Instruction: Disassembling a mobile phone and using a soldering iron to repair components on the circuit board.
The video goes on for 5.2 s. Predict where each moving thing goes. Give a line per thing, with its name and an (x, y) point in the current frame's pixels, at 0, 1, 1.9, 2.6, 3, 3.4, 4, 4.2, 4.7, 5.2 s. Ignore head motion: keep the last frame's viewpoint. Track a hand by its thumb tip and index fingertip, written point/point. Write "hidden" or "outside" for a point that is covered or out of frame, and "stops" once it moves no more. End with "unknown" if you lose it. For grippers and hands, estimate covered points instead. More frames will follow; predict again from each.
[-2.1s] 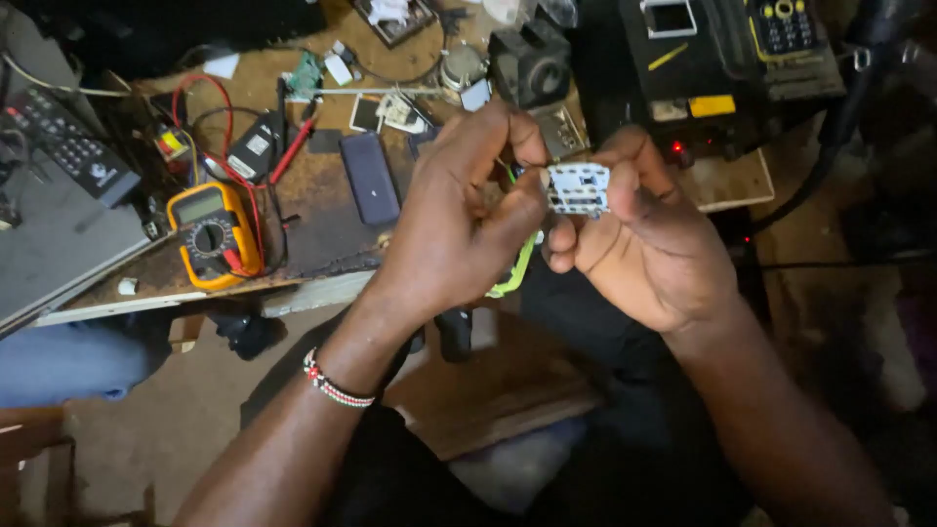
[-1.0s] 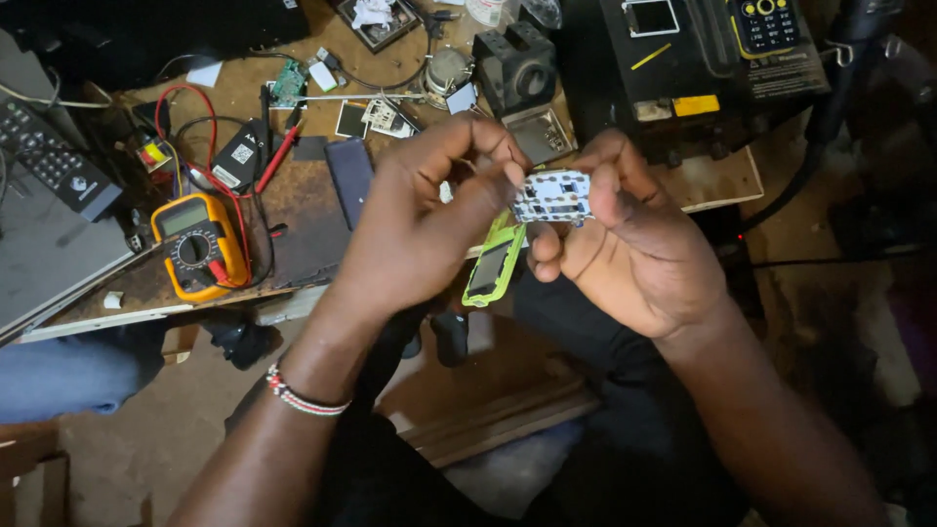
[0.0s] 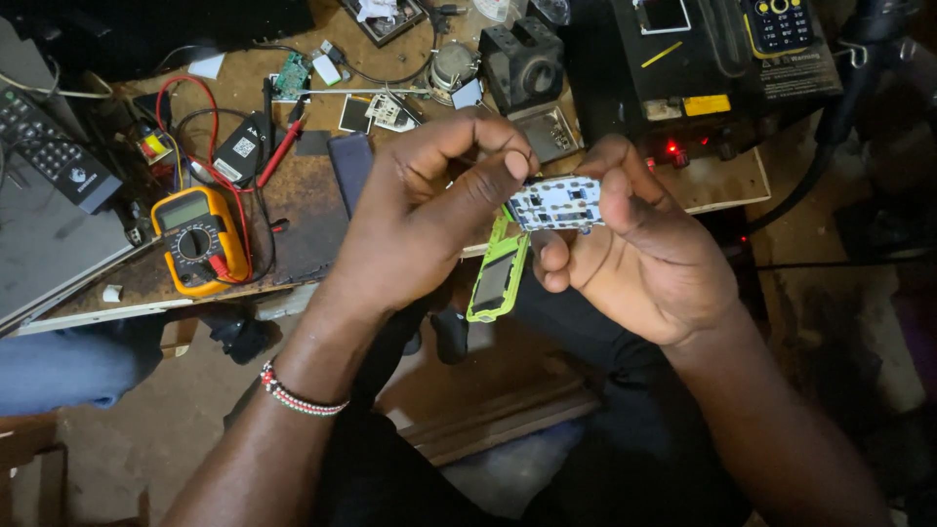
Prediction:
left hand: (523, 160)/(529, 170) (518, 147)/(500, 189) (519, 183)/(524, 181) (504, 178)/(510, 179) (510, 171)/(511, 181) (508, 171)/(513, 178) (511, 170)/(512, 176) (511, 170)/(512, 181) (507, 178)/(509, 182) (508, 184)/(512, 178)
right hand: (614, 189)/(588, 187) (594, 210)/(583, 193) (612, 183)/(590, 184) (597, 184)/(581, 182) stops

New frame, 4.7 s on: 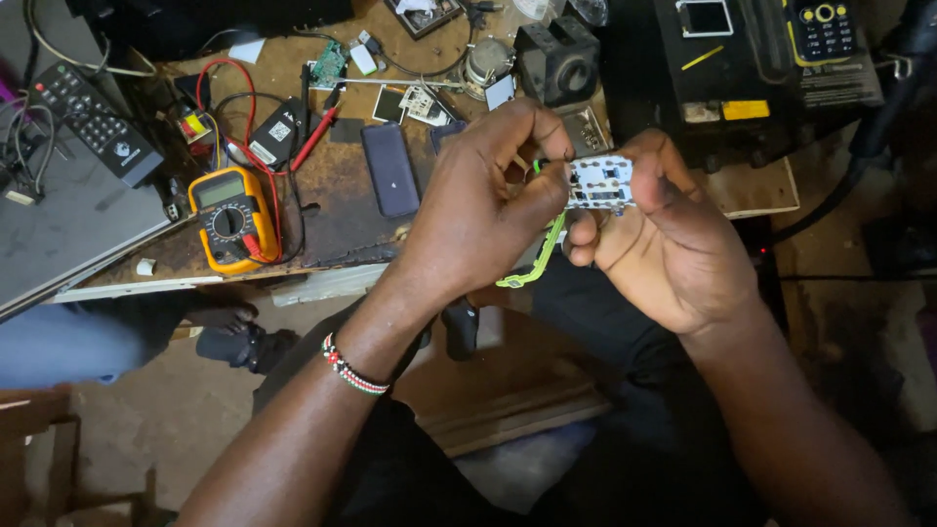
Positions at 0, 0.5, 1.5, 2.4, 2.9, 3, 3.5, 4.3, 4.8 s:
partly disassembled phone with white keypad board and green casing: (597, 181) (598, 183) (595, 184) (595, 189) (592, 195) (594, 194) (597, 198) (583, 202) (591, 197)
left hand: (557, 166)/(559, 170) (557, 171)/(563, 165) (550, 176)/(558, 173) (551, 178)/(545, 177) (548, 184)/(544, 178) (544, 181)/(543, 179) (551, 189)/(551, 180) (566, 158)/(554, 179) (550, 187)/(546, 182)
right hand: (643, 177)/(627, 177) (646, 178)/(624, 178) (643, 179)/(621, 178) (640, 179)/(618, 179) (643, 183)/(613, 185) (643, 184)/(617, 184) (647, 186)/(616, 188) (639, 194)/(612, 197) (633, 190)/(612, 189)

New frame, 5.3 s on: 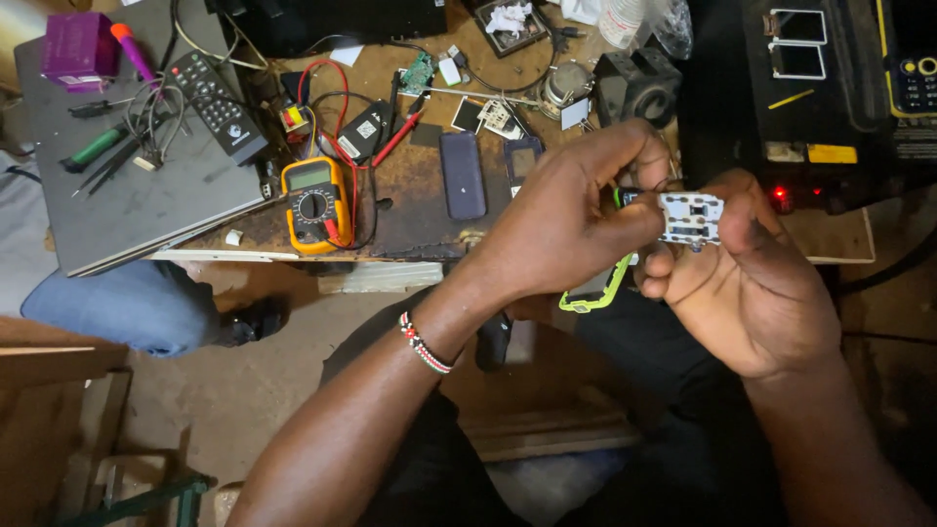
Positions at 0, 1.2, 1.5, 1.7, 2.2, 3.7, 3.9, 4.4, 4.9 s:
left hand: (646, 209)/(645, 195) (663, 170)/(662, 192) (644, 203)/(643, 199) (651, 200)/(646, 199) (658, 197)/(653, 196) (650, 198)/(653, 191) stops

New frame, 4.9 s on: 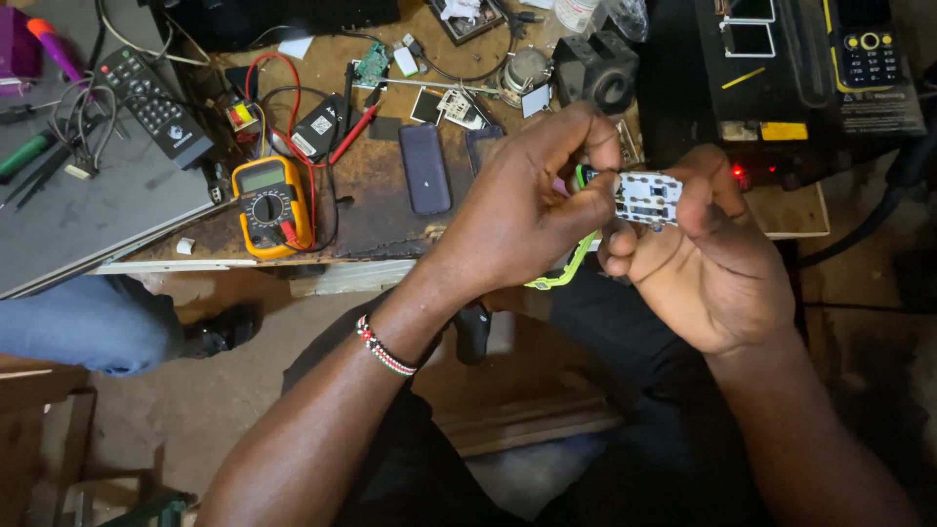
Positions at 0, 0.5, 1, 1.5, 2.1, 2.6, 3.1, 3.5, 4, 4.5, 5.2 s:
partly disassembled phone with white keypad board and green casing: (644, 198) (644, 197) (644, 198) (644, 198) (642, 197) (644, 197) (638, 202) (622, 209) (608, 211) (620, 182) (600, 205)
left hand: (602, 184)/(600, 179) (603, 183)/(601, 178) (602, 181)/(597, 179) (603, 181)/(598, 178) (602, 181)/(599, 183) (600, 183)/(596, 185) (600, 191)/(597, 182) (608, 171)/(590, 188) (582, 130)/(566, 158) (587, 140)/(600, 196) (574, 163)/(552, 207)
right hand: (689, 201)/(676, 197) (697, 195)/(676, 196) (691, 198)/(676, 196) (692, 198)/(677, 195) (686, 202)/(676, 195) (691, 205)/(683, 205) (684, 202)/(672, 206) (675, 199)/(658, 217) (664, 218)/(641, 205) (638, 216)/(660, 185) (593, 229)/(617, 195)

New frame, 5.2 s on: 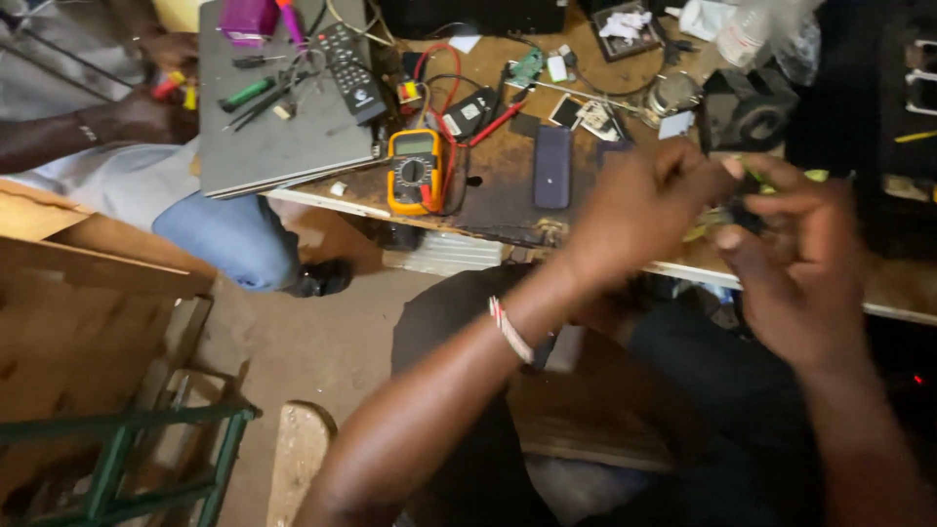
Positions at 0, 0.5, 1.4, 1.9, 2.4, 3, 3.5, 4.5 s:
partly disassembled phone with white keypad board and green casing: (744, 209) (689, 231) (689, 239) (688, 239) (690, 241) (693, 239) (734, 218) (743, 223)
left hand: (733, 162)/(696, 202) (649, 250)/(647, 254) (647, 260)/(651, 245) (642, 259)/(649, 243) (645, 261)/(653, 244) (650, 264)/(652, 241) (645, 203)/(647, 178) (698, 212)/(703, 207)
right hand: (727, 234)/(761, 206) (667, 273)/(688, 242) (656, 292)/(691, 249) (653, 290)/(688, 251) (658, 293)/(695, 253) (665, 292)/(701, 252) (787, 231)/(758, 215) (784, 232)/(756, 222)

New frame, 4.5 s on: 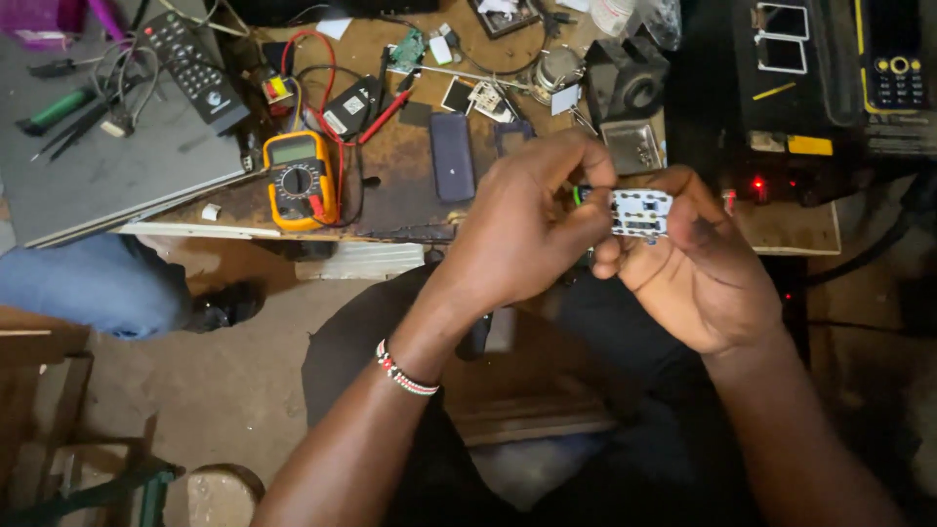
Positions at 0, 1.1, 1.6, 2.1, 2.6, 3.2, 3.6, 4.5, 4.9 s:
left hand: (595, 204)/(598, 201) (588, 210)/(584, 193) (583, 209)/(568, 196) (583, 200)/(574, 201) (585, 203)/(582, 200) (589, 206)/(590, 208) (594, 203)/(588, 207) (593, 206)/(596, 204) (594, 209)/(596, 205)
right hand: (677, 218)/(650, 207) (671, 210)/(650, 209) (667, 204)/(651, 206) (663, 207)/(684, 224) (665, 211)/(663, 223) (666, 217)/(668, 216) (666, 216)/(662, 212) (671, 209)/(664, 212) (674, 209)/(669, 216)

